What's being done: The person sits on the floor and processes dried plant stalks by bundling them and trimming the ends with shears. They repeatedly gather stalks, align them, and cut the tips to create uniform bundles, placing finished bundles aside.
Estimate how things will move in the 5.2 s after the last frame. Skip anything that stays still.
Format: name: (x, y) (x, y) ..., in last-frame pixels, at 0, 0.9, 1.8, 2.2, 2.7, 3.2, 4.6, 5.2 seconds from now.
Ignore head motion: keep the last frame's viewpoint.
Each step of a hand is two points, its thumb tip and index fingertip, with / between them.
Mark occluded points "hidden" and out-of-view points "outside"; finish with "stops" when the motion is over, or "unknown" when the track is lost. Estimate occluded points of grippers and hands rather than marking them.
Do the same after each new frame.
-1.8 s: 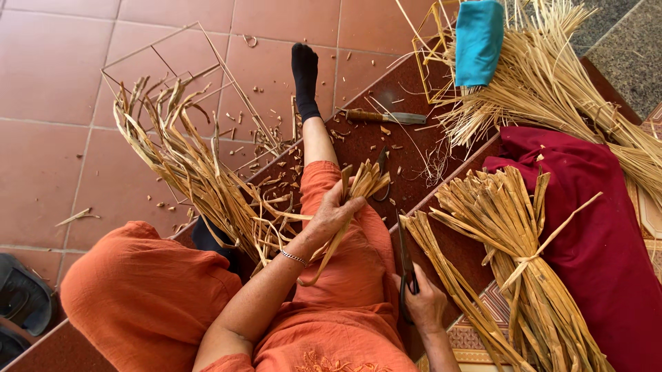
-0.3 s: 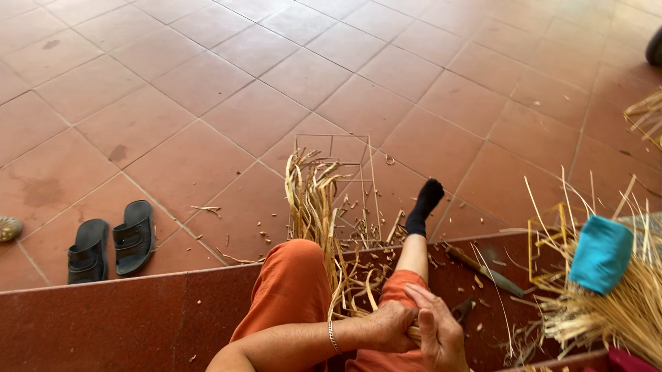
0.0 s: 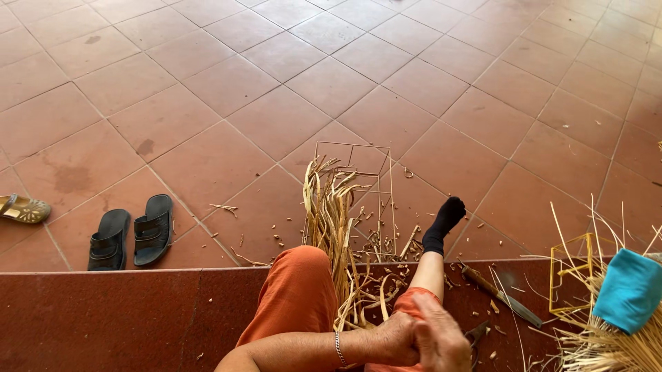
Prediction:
bunch of dried stalks: (416, 339) (391, 274) (320, 286) (329, 307) (331, 316) (341, 367) (362, 309) (352, 299)
left hand: (426, 355)/(430, 338) (414, 259)/(416, 271) (221, 218)/(241, 235) (227, 226)/(243, 240) (246, 246)/(249, 258) (264, 310)/(263, 289) (365, 319)/(366, 315) (356, 315)/(358, 311)
right hand: (429, 322)/(426, 297) (366, 311)/(380, 289) (377, 310)/(383, 302) (386, 354)/(401, 335) (397, 350)/(411, 360) outside outside outside

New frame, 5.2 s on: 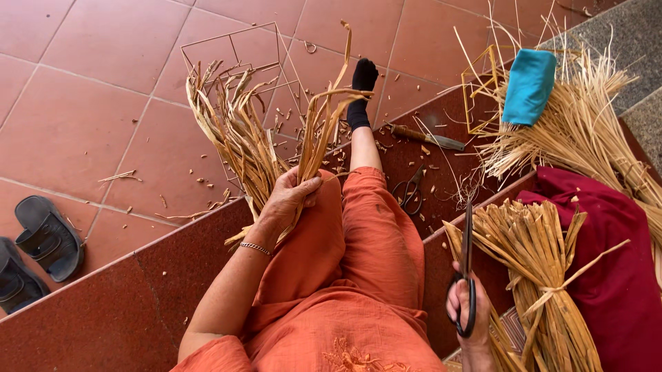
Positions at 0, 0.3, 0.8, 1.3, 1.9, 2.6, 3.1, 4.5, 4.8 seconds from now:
large black-handled shears: (467, 271) (381, 267) (345, 246) (370, 227) (384, 198) (375, 228) (370, 211) (432, 259) (436, 278)
bunch of dried stalks: (308, 167) (304, 176) (299, 174) (296, 170) (301, 175) (307, 176) (315, 178) (302, 182) (300, 187)
left hand: (318, 178)/(318, 175) (315, 187)/(316, 179) (310, 187)/(312, 175) (295, 175)/(305, 187) (301, 183)/(307, 192) (311, 184)/(316, 178) (316, 191)/(320, 176) (309, 190)/(317, 180) (305, 192)/(313, 185)
right hand: (461, 284)/(452, 268) (399, 272)/(373, 253) (354, 248)/(341, 241) (375, 234)/(358, 215) (384, 204)/(370, 192) (392, 244)/(358, 223) (379, 221)/(352, 209) (418, 262)/(435, 252) (436, 288)/(426, 269)

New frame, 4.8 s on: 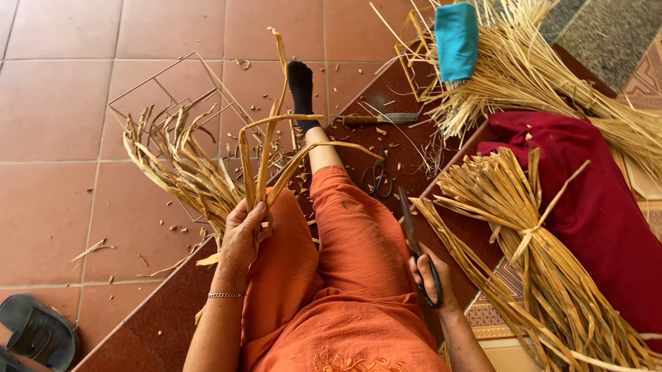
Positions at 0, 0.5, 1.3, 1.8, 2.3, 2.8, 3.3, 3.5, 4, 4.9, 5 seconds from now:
large black-handled shears: (415, 248) (394, 210) (387, 205) (405, 211) (430, 274) (419, 283) (437, 288) stops
bunch of dried stalks: (255, 202) (257, 201) (258, 198) (255, 201) (263, 213) (318, 233) (349, 267) (351, 265) (480, 296) (458, 236) (458, 236)
left hand: (261, 204)/(268, 195) (263, 208)/(269, 207) (263, 207)/(268, 209) (260, 208)/(264, 206) (273, 231)/(273, 204) (317, 238)/(328, 222) (362, 272)/(385, 240) (354, 259)/(384, 237) (402, 243)/(406, 237) (375, 203)/(374, 193) (362, 199)/(359, 189)
right hand: (420, 257)/(409, 242) (407, 218)/(381, 206) (403, 209)/(375, 201) (407, 214)/(391, 208) (419, 280)/(437, 259) (419, 298)/(428, 285) (374, 274)/(365, 262) (393, 271)/(384, 268) (542, 334)/(532, 330) (491, 287)/(475, 304) (464, 268)/(456, 283)

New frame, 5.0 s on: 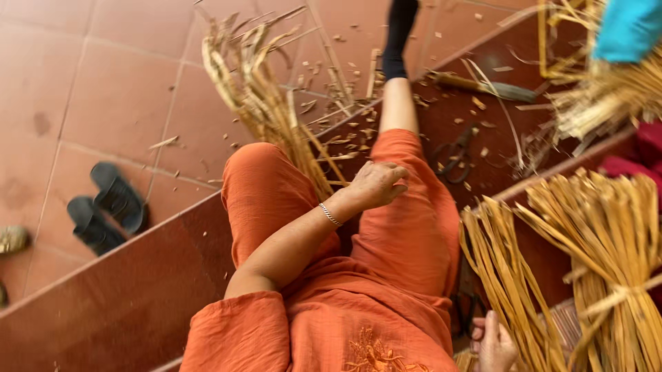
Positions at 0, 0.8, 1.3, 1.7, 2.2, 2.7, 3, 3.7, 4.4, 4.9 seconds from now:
small bunch of dried stalks: hidden (302, 145) (299, 136) (311, 144) (310, 107) (292, 98) (289, 96) (293, 88) (264, 63) (309, 103)
left hand: (405, 189)/(405, 177) (303, 149)/(285, 150) (305, 154)/(301, 154) (320, 148)/(318, 144) (307, 136)/(290, 135) (293, 141)/(282, 136) (291, 136)/(275, 133) (305, 106)/(308, 113) (293, 84)/(301, 80) (341, 127)/(342, 117)
right hand: (495, 305)/(478, 315) (329, 150)/(322, 158) (311, 155)/(315, 156) (297, 165)/(296, 164) (297, 134)/(295, 134) (284, 134)/(291, 138) (281, 132)/(287, 134) (277, 116)/(278, 124) (304, 111)/(291, 123) (356, 116)/(329, 127)

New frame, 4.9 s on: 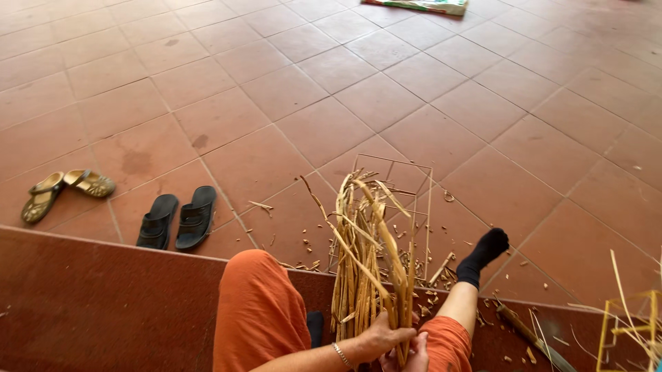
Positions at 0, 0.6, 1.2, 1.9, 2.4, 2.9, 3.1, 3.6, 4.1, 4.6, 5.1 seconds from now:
small bunch of dried stalks: (398, 289) (405, 301) (400, 366) (426, 361) outside outside outside outside outside outside outside
left hand: (415, 327)/(418, 319) (426, 339)/(429, 338) outside (337, 348)/(338, 356) (332, 348)/(327, 346) outside/(376, 362) outside outside outside outside outside
right hand: (431, 329)/(401, 317) (456, 334)/(408, 316) (418, 353)/(393, 326) (505, 357)/(481, 352) outside outside outside outside outside outside outside

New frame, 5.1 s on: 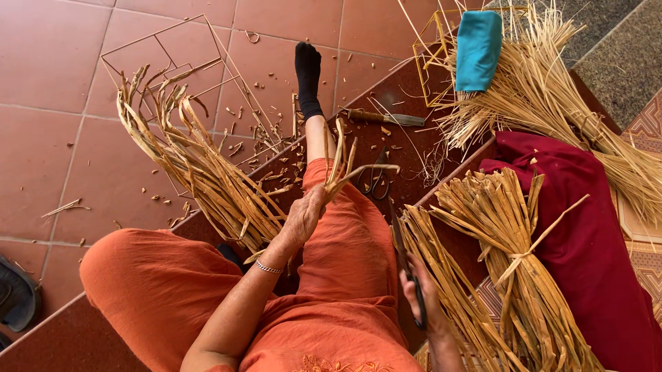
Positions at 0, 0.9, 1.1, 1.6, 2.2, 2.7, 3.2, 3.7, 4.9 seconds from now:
large black-handled shears: (405, 263) (392, 233) (388, 225) (404, 226) (389, 226) (391, 222) (413, 181) (410, 201) hidden
small bunch of dried stalks: (319, 202) (317, 210) (320, 212) (310, 195) (306, 202) (307, 203) (313, 211) (305, 179) (193, 131)
left hand: (318, 188)/(329, 195) (332, 197)/(334, 189) (336, 200)/(336, 190) (321, 195)/(328, 186) (312, 204)/(318, 211) (311, 204)/(309, 218) (316, 216)/(314, 226) (328, 186)/(326, 170) (209, 114)/(222, 113)
right hand: (410, 284)/(404, 256) (386, 246)/(392, 217) (380, 241)/(394, 215) (416, 234)/(392, 215) (403, 236)/(377, 217) (400, 231)/(376, 219) (427, 186)/(399, 170) (409, 187)/(392, 184) outside

